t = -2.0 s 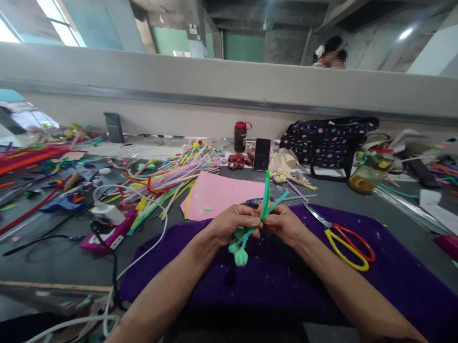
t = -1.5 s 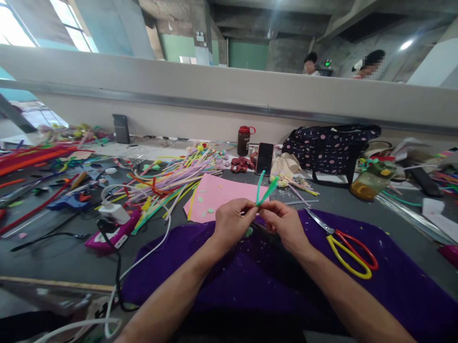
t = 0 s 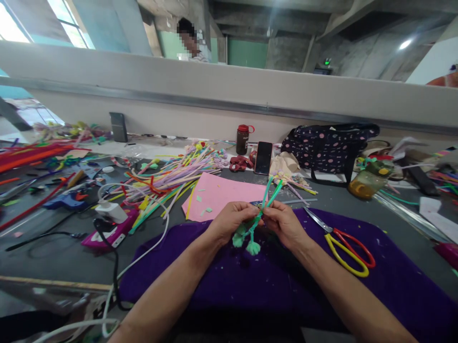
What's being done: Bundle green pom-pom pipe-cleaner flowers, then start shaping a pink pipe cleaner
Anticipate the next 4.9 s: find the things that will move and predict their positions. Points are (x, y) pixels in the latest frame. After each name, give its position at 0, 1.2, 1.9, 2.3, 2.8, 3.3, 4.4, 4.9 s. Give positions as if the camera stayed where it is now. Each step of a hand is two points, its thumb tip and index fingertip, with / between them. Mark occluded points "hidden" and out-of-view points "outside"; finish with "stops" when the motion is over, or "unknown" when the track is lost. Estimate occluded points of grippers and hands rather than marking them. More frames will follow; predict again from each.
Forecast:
green pom-pom pipe-cleaner flower bunch: (258, 217) (258, 207) (259, 207) (261, 220) (260, 218) (259, 219) (259, 215) (258, 221)

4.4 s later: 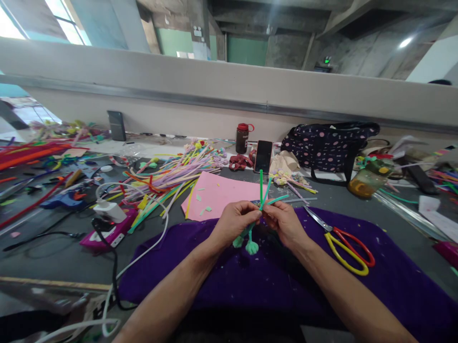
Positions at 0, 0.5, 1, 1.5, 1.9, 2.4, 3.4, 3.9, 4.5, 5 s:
right hand: (264, 206)/(265, 212) (266, 214)/(266, 212) (266, 214)/(265, 210) (265, 216)/(263, 213) (263, 214)/(264, 213) (264, 211)/(269, 215) (259, 214)/(263, 216) stops

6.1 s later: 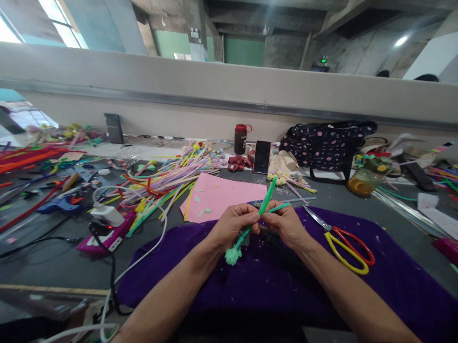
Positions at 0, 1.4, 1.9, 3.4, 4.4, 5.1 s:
green pom-pom pipe-cleaner flower bunch: (255, 221) (255, 221) (255, 233) (255, 222) (254, 229) (255, 222)
left hand: (260, 216)/(258, 222) (259, 219)/(261, 223) (264, 224)/(264, 231) (260, 221)/(260, 221) (263, 221)/(261, 227) (264, 218)/(261, 227)

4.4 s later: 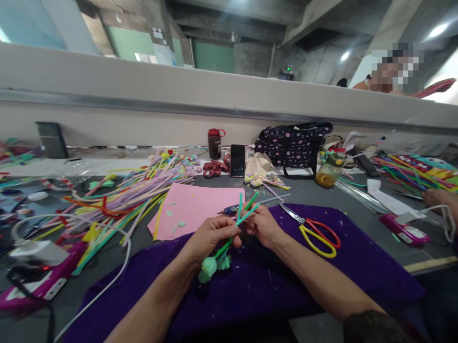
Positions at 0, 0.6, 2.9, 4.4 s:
green pom-pom pipe-cleaner flower bunch: (230, 238) (231, 231) (212, 221) (227, 229)
left hand: (240, 228)/(238, 235) (240, 226)/(238, 235) (218, 211)/(219, 214) (232, 217)/(230, 225)
right hand: (242, 215)/(243, 217) (240, 216)/(240, 216) (268, 275)/(263, 276) (233, 214)/(237, 218)

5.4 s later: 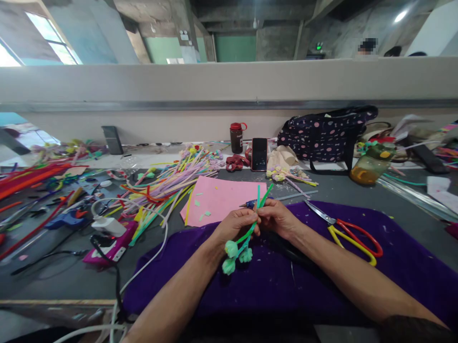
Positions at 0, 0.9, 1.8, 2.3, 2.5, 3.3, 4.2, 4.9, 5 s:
green pom-pom pipe-cleaner flower bunch: (253, 227) (250, 223) (255, 238) (255, 233) (252, 232) (250, 231) (252, 234) stops
left hand: (258, 216)/(259, 222) (255, 212)/(253, 218) (260, 230)/(261, 237) (257, 218)/(259, 220) (257, 218)/(255, 220) (254, 214)/(252, 218) (257, 217)/(258, 222) (256, 215)/(256, 220) (254, 211)/(254, 217)
right hand: (257, 213)/(258, 215) (256, 207)/(262, 211) (264, 223)/(257, 218) (260, 214)/(262, 213) (257, 213)/(259, 214) (256, 213)/(255, 210) (256, 212)/(259, 212) (256, 214)/(257, 214) (255, 216)/(254, 216)

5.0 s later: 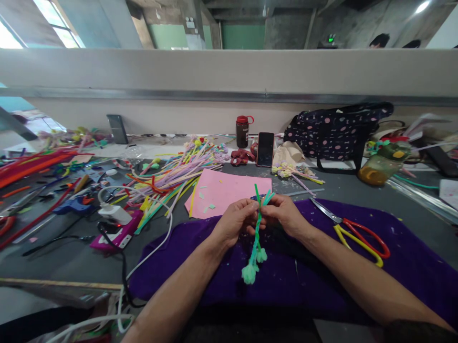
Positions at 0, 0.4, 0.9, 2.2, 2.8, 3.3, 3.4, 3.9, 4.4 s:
green pom-pom pipe-cleaner flower bunch: (258, 229) (248, 227) (253, 227) (249, 221) (249, 222) (249, 220) (248, 220) stops
left hand: (261, 205)/(260, 212) (259, 205)/(256, 211) (261, 210)/(260, 216) (257, 204)/(255, 207) (258, 205)/(257, 212) (260, 217)/(261, 221) (260, 217)/(260, 219) (257, 213)/(257, 218) (254, 210)/(252, 217)
right hand: (261, 210)/(260, 211) (257, 214)/(258, 215) (261, 208)/(264, 210) (261, 206)/(262, 205) (264, 208)/(261, 212) (262, 211)/(269, 216) (262, 211)/(269, 215) (259, 208)/(267, 215) (263, 204)/(261, 205)

